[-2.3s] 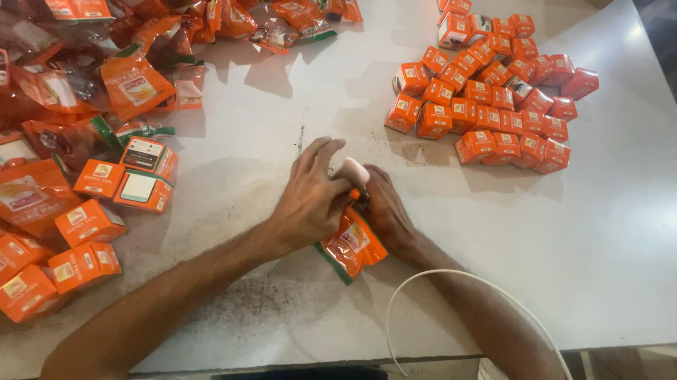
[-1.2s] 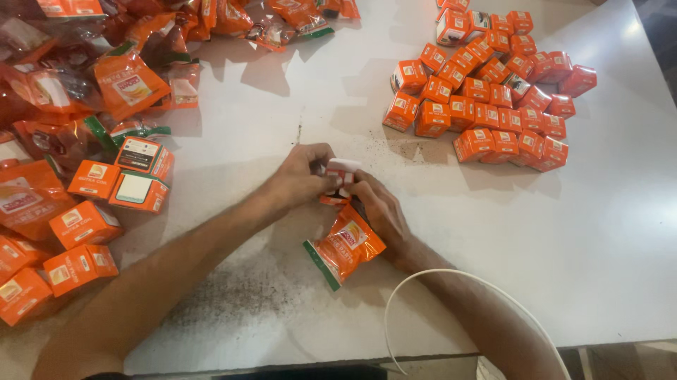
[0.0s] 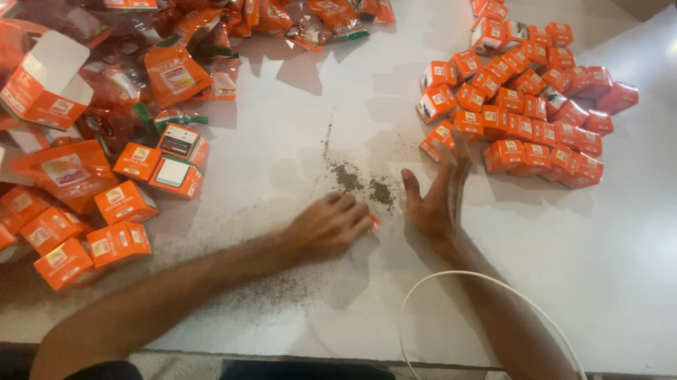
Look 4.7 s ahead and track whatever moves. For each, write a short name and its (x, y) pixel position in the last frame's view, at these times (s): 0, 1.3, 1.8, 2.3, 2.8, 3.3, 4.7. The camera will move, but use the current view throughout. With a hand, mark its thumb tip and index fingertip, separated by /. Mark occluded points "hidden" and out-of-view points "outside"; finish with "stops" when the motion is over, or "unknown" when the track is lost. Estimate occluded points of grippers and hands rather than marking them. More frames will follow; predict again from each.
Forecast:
small orange carton: (438, 140) (455, 144) stops
small orange carton: hidden (375, 174) (370, 184) (372, 176) (368, 179) (364, 182) (365, 187)
orange plastic pouch: (368, 222) (340, 206) (349, 195) (376, 178) (367, 184) (361, 182) hidden
left hand: (367, 228)/(375, 215) (325, 219)/(344, 188) (338, 224)/(347, 204) (363, 186)/(368, 171) (363, 168)/(357, 158) (363, 180)/(357, 162) (353, 184)/(365, 166)
right hand: (405, 172)/(436, 140) (367, 196)/(386, 163) (361, 201)/(375, 176) (359, 204)/(369, 171) (354, 206)/(377, 160) (354, 207)/(375, 162) (359, 206)/(371, 172)

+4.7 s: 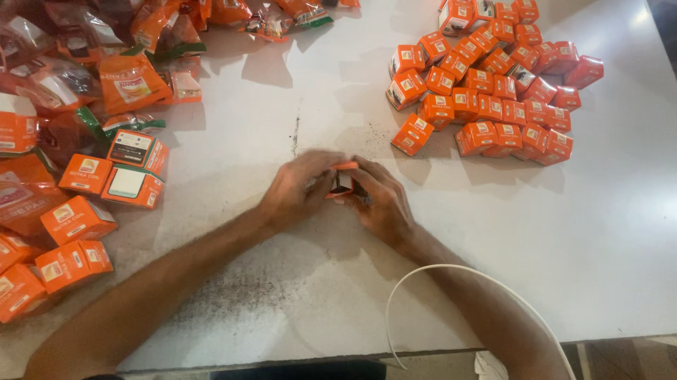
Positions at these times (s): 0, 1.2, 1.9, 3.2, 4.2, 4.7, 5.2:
small orange carton: (342, 180) (411, 132) (411, 132) (411, 132) (411, 132) (411, 132) (435, 78)
small orange carton: hidden hidden (341, 179) (341, 173) (341, 176) (362, 155) (450, 109)
orange plastic pouch: (133, 84) hidden (164, 78) (338, 172) hidden hidden hidden
right hand: (338, 200)/(346, 164) (349, 182)/(367, 136) (333, 199)/(344, 161) (338, 201)/(352, 167) (338, 195)/(365, 167) (354, 171)/(365, 131) (361, 130)/(392, 77)

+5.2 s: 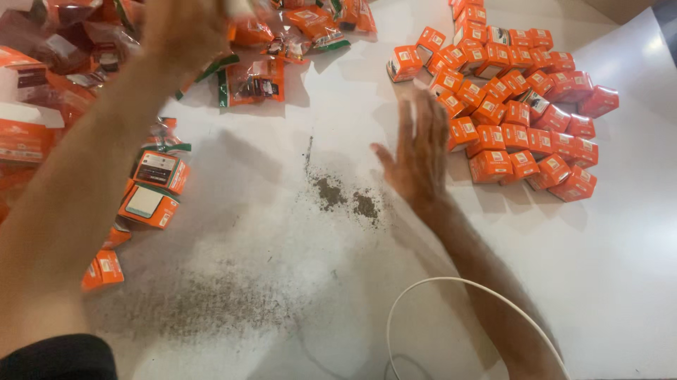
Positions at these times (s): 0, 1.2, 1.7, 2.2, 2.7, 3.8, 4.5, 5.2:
small orange carton: (235, 13) (345, 200) (344, 199) (337, 198) (347, 202) (425, 117) stops
small orange carton: hidden hidden hidden hidden hidden hidden (359, 171) (346, 186)
orange plastic pouch: (253, 81) (339, 203) (335, 198) hidden hidden hidden hidden hidden
orange plastic pouch: (289, 44) (289, 44) (289, 44) (289, 44) (289, 44) (289, 44) (323, 104) (349, 193)
left hand: (259, 58)/(260, 44) (337, 221)/(345, 194) (335, 190)/(328, 173) (331, 180)/(332, 187) (336, 216)/(340, 197) unknown
right hand: (372, 149)/(405, 99) (337, 227)/(349, 198) (334, 223)/(358, 184) (336, 220)/(342, 191) (339, 217)/(366, 194) (365, 181)/(393, 142) (351, 190)/(367, 161) (343, 208)/(347, 175)

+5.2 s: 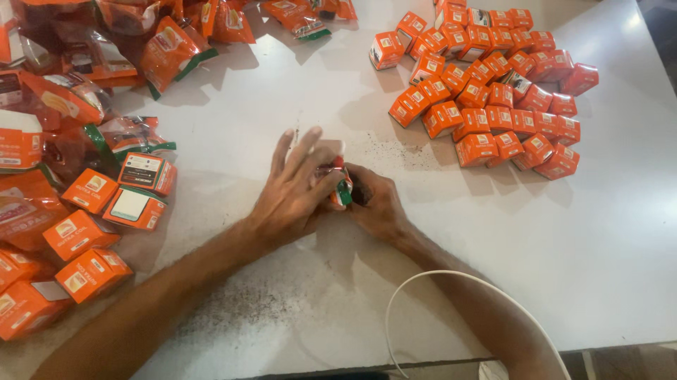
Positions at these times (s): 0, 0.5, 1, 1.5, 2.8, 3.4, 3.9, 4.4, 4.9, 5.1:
small orange carton: (336, 177) (332, 176) (327, 180) (333, 185) (405, 136) (411, 138) stops
small orange carton: hidden hidden hidden hidden hidden (337, 165) (339, 179) (335, 173) (328, 173) (327, 177)
orange plastic pouch: (173, 55) (173, 55) (173, 55) (173, 55) (173, 55) (188, 45) (316, 160) (334, 176) (328, 175) (326, 177)
left hand: (337, 203)/(339, 174) (330, 172)/(329, 158) (317, 171)/(319, 172) (327, 187)/(336, 168) unknown
right hand: (334, 199)/(337, 166) (330, 201)/(339, 160) (334, 202)/(335, 176) (337, 200)/(344, 176) (370, 164)/(395, 125) (333, 185)/(343, 149) (333, 197)/(335, 168) (338, 198)/(335, 167) (337, 196)/(336, 166) (337, 197)/(334, 171)

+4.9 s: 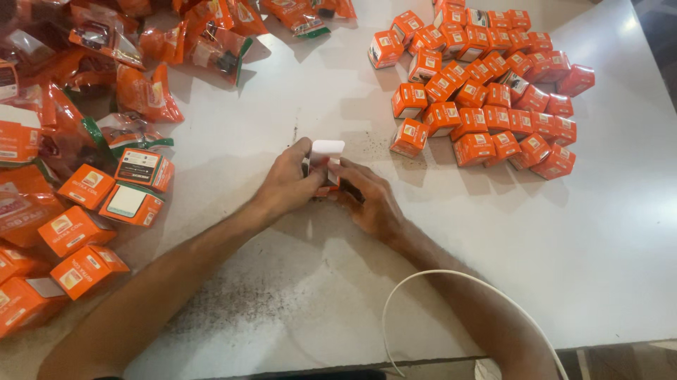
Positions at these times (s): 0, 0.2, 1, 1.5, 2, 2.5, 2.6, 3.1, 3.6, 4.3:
small orange carton: (326, 171) (325, 175) (334, 180) (387, 127) (430, 116) stops
small orange carton: hidden hidden hidden hidden outside (349, 155) (343, 172) (327, 171) (336, 176) (329, 177)
orange plastic pouch: (220, 55) (220, 55) (220, 55) (220, 55) (221, 54) (222, 53) (222, 53) (283, 139) (333, 178) (324, 178)
left hand: (324, 163)/(324, 156) (307, 162)/(318, 164) (321, 191)/(324, 180) (312, 146)/(311, 118) (252, 31)/outside (257, 89)/(245, 36) (239, 78)/(224, 39) (286, 168)/(278, 145) (325, 203)/(331, 172) (328, 175)/(324, 167)
right hand: (335, 194)/(334, 164) (335, 196)/(332, 170) (332, 195)/(349, 163) (377, 139)/(398, 107) (368, 150)/(379, 118) (333, 179)/(357, 137) (323, 188)/(349, 151) (325, 191)/(331, 152) (330, 204)/(332, 167) (323, 199)/(335, 154)

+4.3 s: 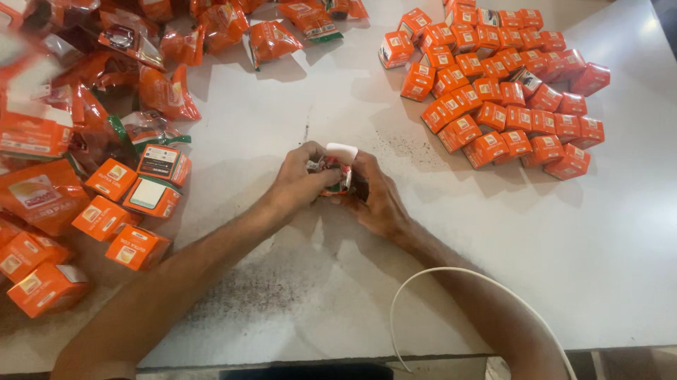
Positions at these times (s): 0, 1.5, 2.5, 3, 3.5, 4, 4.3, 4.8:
small orange carton: (338, 174) (348, 177) (416, 100) stops
small orange carton: hidden hidden outside (356, 152) (360, 174) (352, 163) stops
orange plastic pouch: (273, 42) (273, 42) (273, 42) (283, 37) (351, 169) (347, 156) (344, 154) (353, 162)
left hand: (338, 173)/(334, 165) (343, 186)/(346, 165) (199, 22)/outside (290, 56)/(287, 14) (333, 173)/(343, 160) (349, 166)/(347, 160) (344, 162)/(337, 122) (343, 168)/(347, 155)
right hand: (333, 197)/(345, 152) (347, 192)/(365, 164) (361, 166)/(378, 127) (350, 173)/(365, 140) (345, 187)/(353, 157) (345, 186)/(354, 155) stops

